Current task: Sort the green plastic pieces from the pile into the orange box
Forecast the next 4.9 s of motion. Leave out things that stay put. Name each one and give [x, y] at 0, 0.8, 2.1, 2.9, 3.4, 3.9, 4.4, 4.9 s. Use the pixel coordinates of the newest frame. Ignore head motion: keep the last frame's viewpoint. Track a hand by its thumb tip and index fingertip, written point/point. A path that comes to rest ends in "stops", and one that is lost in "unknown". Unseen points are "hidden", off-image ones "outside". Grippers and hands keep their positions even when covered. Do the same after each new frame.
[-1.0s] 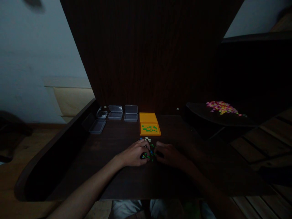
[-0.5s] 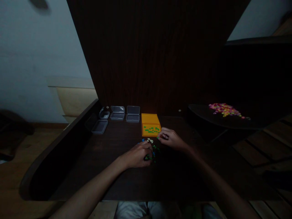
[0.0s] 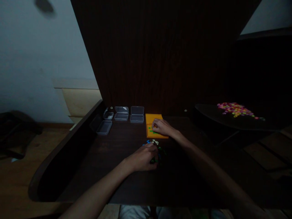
left hand: [156, 164]/[157, 163] [156, 165]/[157, 162] [150, 144]/[151, 143] [148, 144]/[148, 141] [148, 145]/[148, 142] stops
right hand: [154, 128]/[153, 128] [155, 129]/[152, 129] [150, 143]/[152, 145] [157, 126]/[157, 129] [155, 127]/[156, 128] [158, 127]/[157, 129] [158, 127]/[155, 127] [157, 128]/[154, 128]

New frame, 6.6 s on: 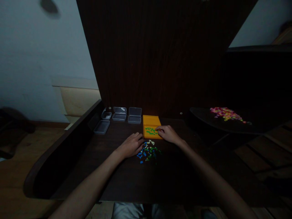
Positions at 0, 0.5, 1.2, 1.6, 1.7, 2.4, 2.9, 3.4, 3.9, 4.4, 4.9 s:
small green plastic piece: hidden hidden [160, 152] [161, 153] [161, 153] [162, 151] [162, 151] [162, 150] [172, 139] hidden hidden
left hand: [143, 145]/[145, 143] [143, 145]/[145, 143] [150, 153]/[155, 152] [151, 158]/[154, 159] stops
right hand: [159, 132]/[155, 131] [163, 153]/[162, 150] [163, 154]/[162, 155] [162, 154]/[162, 156] [162, 154]/[162, 155] [163, 151]/[163, 153] [164, 152]/[162, 152] [163, 151]/[163, 153] [172, 137]/[174, 140] [175, 135]/[176, 138] [176, 137]/[176, 139]

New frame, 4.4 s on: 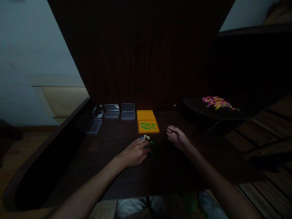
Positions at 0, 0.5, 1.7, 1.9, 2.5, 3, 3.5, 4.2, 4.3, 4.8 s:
right hand: [169, 128]/[171, 131] [170, 130]/[171, 131] [154, 129]/[153, 132] [155, 128]/[153, 132] [159, 147]/[157, 147] [157, 143]/[156, 144] [160, 145]/[159, 147] [163, 148]/[162, 149] [162, 147]/[162, 149] [159, 145]/[158, 147]

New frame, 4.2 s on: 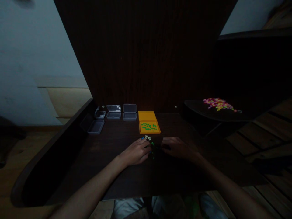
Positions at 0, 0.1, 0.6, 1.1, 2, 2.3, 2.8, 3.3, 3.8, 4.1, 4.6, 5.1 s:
bunch of green plastic pieces: hidden hidden [158, 145] [156, 146] [156, 145] [156, 145] [155, 145] [153, 125] [151, 123] [150, 123] hidden hidden
right hand: [164, 148]/[163, 150] [164, 148]/[163, 149] [160, 146]/[159, 148] [159, 150]/[157, 149] [159, 148]/[157, 148] [160, 147]/[156, 148] [157, 145]/[158, 147] [154, 124]/[153, 126] [151, 122]/[151, 124] [152, 123]/[150, 124] [153, 124]/[150, 124] [155, 125]/[151, 124]

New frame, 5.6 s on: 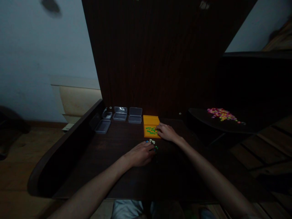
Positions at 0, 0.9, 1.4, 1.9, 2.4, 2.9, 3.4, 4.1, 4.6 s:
bunch of green plastic pieces: hidden [157, 147] [157, 147] [158, 148] [159, 147] [160, 146] [161, 146] [159, 131] [156, 129]
right hand: [159, 132]/[156, 130] [159, 149]/[158, 149] [159, 149]/[160, 150] [160, 149]/[159, 150] [163, 148]/[159, 149] [164, 148]/[159, 147] [164, 148]/[161, 149] [160, 131]/[159, 132] [156, 129]/[155, 130]

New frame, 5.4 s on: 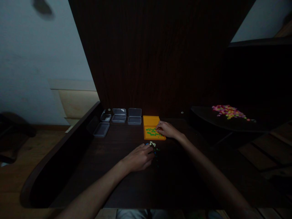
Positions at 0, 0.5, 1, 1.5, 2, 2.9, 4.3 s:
small green plastic piece: hidden hidden hidden hidden [159, 150] [163, 134] hidden
right hand: [158, 130]/[156, 131] [158, 131]/[156, 130] [159, 130]/[155, 130] [161, 132]/[158, 133] [160, 152]/[160, 153] [165, 133]/[163, 134] [161, 152]/[158, 152]

